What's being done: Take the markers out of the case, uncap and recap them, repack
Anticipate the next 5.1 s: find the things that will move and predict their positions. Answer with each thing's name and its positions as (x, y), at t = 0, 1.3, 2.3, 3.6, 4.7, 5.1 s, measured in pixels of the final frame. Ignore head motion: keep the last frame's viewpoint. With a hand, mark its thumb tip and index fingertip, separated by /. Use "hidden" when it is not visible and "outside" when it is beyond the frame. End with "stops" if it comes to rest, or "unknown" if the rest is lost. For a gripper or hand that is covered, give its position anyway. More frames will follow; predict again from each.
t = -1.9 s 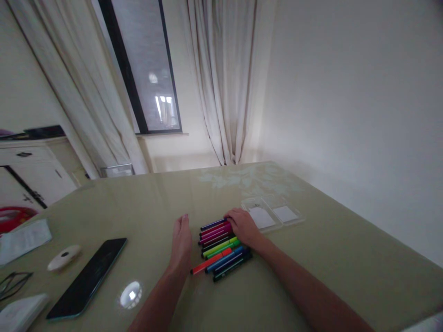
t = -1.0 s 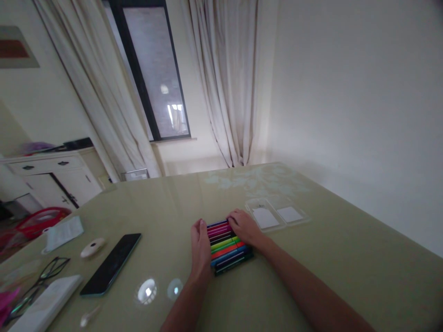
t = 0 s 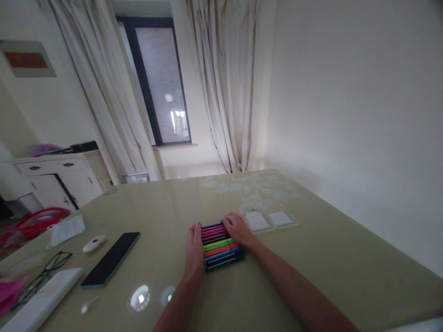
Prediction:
clear plastic marker case: (269, 219) (268, 218) (242, 230) (247, 235) (252, 237) (252, 237)
dark green marker: (226, 264) hidden (199, 232) (228, 214) (223, 229) (222, 227)
purple marker: (224, 259) hidden hidden (193, 236) (193, 236) (201, 227)
light blue marker: (222, 255) hidden hidden (191, 233) stops
orange marker: (221, 250) hidden hidden (189, 231) stops
bright green marker: (219, 246) (203, 250) (173, 238) (187, 230) stops
yellow marker: (218, 243) (204, 244) hidden (183, 211) stops
black marker: (217, 240) hidden hidden (182, 227) stops
brown marker: (215, 237) hidden hidden (182, 224) stops
magenta marker: (215, 234) (203, 237) (169, 232) (178, 225) stops
pink marker: (214, 231) (203, 234) (168, 229) (177, 223) stops
red marker: (213, 229) hidden hidden (176, 221) stops
dark blue marker: (212, 226) (204, 227) (166, 225) (173, 220) stops
left hand: (199, 223)/(204, 226) (234, 238)/(226, 223) (195, 212)/(188, 208) (224, 253)/(226, 247) (228, 257)/(230, 245) (201, 232)/(200, 235)
right hand: (224, 218)/(221, 225) (264, 209)/(265, 203) (242, 223)/(240, 220) (234, 208)/(238, 207) (228, 231)/(225, 231) (228, 224)/(226, 226)

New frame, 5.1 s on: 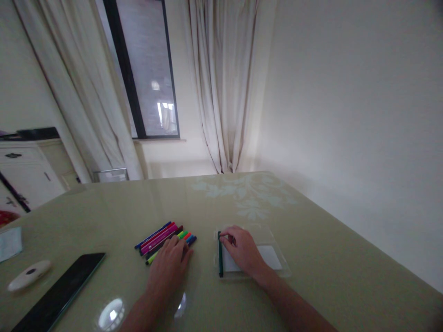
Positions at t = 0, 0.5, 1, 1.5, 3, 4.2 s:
purple marker: (190, 242) (201, 247) (229, 246) (225, 256) stops
light blue marker: (176, 252) (176, 252) (176, 252) (176, 252) (210, 242) (230, 254)
left hand: (189, 248)/(188, 251) (202, 248)/(199, 255) (225, 275)/(232, 264) (223, 283)/(228, 265) (210, 246)/(211, 244) (226, 287)/(230, 267)
right hand: (222, 237)/(219, 239) (215, 239)/(213, 241) (228, 221)/(232, 222) (223, 232)/(222, 231) (219, 231)/(218, 228) (227, 233)/(225, 230)

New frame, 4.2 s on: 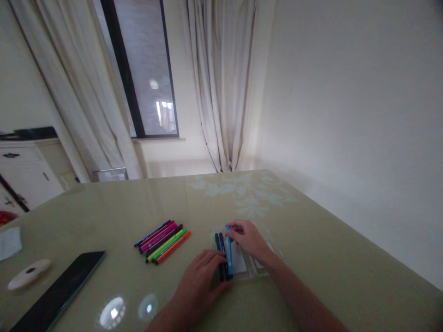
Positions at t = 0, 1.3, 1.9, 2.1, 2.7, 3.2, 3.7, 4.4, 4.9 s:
orange marker: (174, 248) (184, 240) (209, 241) (211, 237) (237, 249) (234, 253) (233, 255) stops
bright green marker: (170, 246) (170, 246) (170, 246) (170, 246) (170, 246) (170, 246) (179, 238) (215, 243) (237, 237)
left hand: (226, 284)/(230, 265) (176, 243)/(174, 245) (207, 243)/(204, 246) (209, 243)/(209, 241) (232, 285)/(236, 262) (229, 281)/(239, 262) (181, 239)/(182, 236) (215, 244)/(219, 251) (235, 282)/(238, 258)
right hand: (226, 231)/(225, 228) (227, 238)/(225, 239) (216, 233)/(215, 232) (221, 227)/(221, 221) (232, 228)/(232, 226) (230, 237)/(230, 240) (232, 230)/(231, 234) (223, 226)/(223, 232) (236, 218)/(235, 219)

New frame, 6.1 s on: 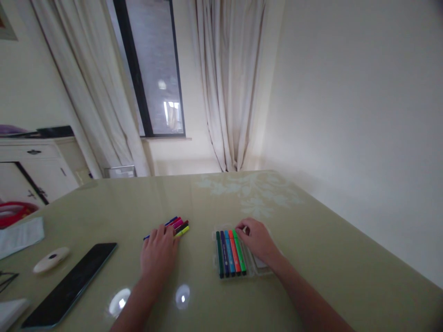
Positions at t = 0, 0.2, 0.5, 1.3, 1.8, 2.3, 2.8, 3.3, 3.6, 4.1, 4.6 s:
clear plastic marker case: (249, 252) (249, 252) (249, 252) (244, 251) (244, 251) (244, 251) (233, 254) (231, 254) stops
bright green marker: (239, 253) (217, 237) stops
yellow marker: (181, 233) (191, 234) (221, 236) (239, 246) (239, 251) (239, 252) (229, 255) (222, 237) stops
black marker: (181, 228) (181, 228) (181, 228) (181, 228) (181, 228) (190, 227) (196, 226) (228, 237) (239, 246) (234, 255) (231, 252)
left hand: (174, 236)/(174, 233) (186, 237)/(185, 240) (218, 238)/(220, 247) (231, 277)/(243, 251) (231, 277)/(244, 256) (191, 233)/(193, 233) (192, 230)/(193, 234) (225, 250)/(224, 240) (236, 279)/(231, 244) (236, 280)/(237, 258) (173, 234)/(171, 237)
right hand: (238, 229)/(236, 232) (235, 229)/(234, 232) (221, 230)/(222, 237) (237, 227)/(235, 226) (237, 236)/(235, 234) (238, 237)/(235, 234) (228, 239)/(225, 238) (232, 221)/(233, 215) (235, 230)/(233, 223) (231, 239)/(229, 239) (232, 230)/(230, 234)

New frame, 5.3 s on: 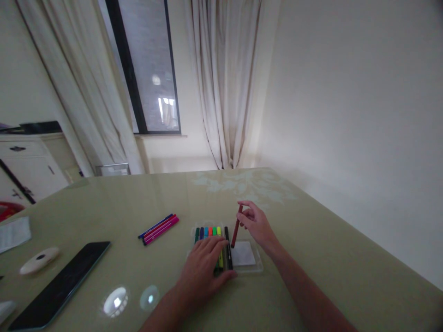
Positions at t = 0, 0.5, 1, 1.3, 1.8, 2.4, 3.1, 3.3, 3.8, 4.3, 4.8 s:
brown marker: (237, 227) (233, 241) (232, 248) (232, 248) (231, 246) (230, 244) (231, 244) (232, 247) stops
magenta marker: (162, 231) (162, 231) (162, 231) (162, 231) (162, 231) (162, 231) (162, 231) (162, 231) (168, 226) (224, 230) (242, 233)
left hand: (233, 271)/(230, 244) (229, 272)/(234, 244) (229, 272)/(234, 248) (229, 272)/(238, 255) (227, 272)/(237, 256) (229, 273)/(235, 256) (233, 272)/(239, 256) (198, 233)/(200, 232) (162, 232)/(160, 236) (221, 238)/(217, 240) (235, 276)/(233, 241)
right hand: (236, 215)/(235, 206) (228, 229)/(228, 221) (230, 230)/(227, 225) (230, 232)/(226, 228) (229, 231)/(226, 227) (230, 231)/(226, 227) (231, 235)/(229, 236) (232, 230)/(231, 232) (232, 224)/(231, 227) (222, 221)/(220, 231) (235, 218)/(234, 219)

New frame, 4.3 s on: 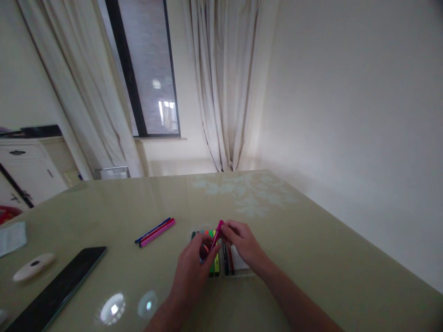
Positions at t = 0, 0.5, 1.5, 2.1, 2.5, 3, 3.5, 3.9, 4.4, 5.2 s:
magenta marker: (216, 237) (237, 239) (230, 250) stops
pink marker: (158, 234) (158, 234) (158, 234) (166, 230) (220, 236) (235, 244) (233, 249) stops
red marker: (156, 231) (156, 231) (156, 231) (156, 231) (156, 231) (156, 231) (156, 231) (156, 231) (169, 231) (229, 228)
left hand: (219, 243)/(215, 245) (234, 282)/(232, 245) (232, 276)/(237, 251) (157, 235)/(156, 238) (219, 241)/(220, 241) (231, 274)/(236, 251) (230, 273)/(237, 257) (205, 241)/(209, 233) (162, 233)/(161, 237) (225, 231)/(224, 229)
right hand: (220, 225)/(218, 235) (233, 222)/(233, 222) (231, 237)/(229, 239) (232, 228)/(230, 232) (226, 219)/(224, 219) (233, 229)/(231, 224) (234, 236)/(229, 234) (235, 230)/(231, 230) (235, 224)/(231, 225) (231, 217)/(228, 210)

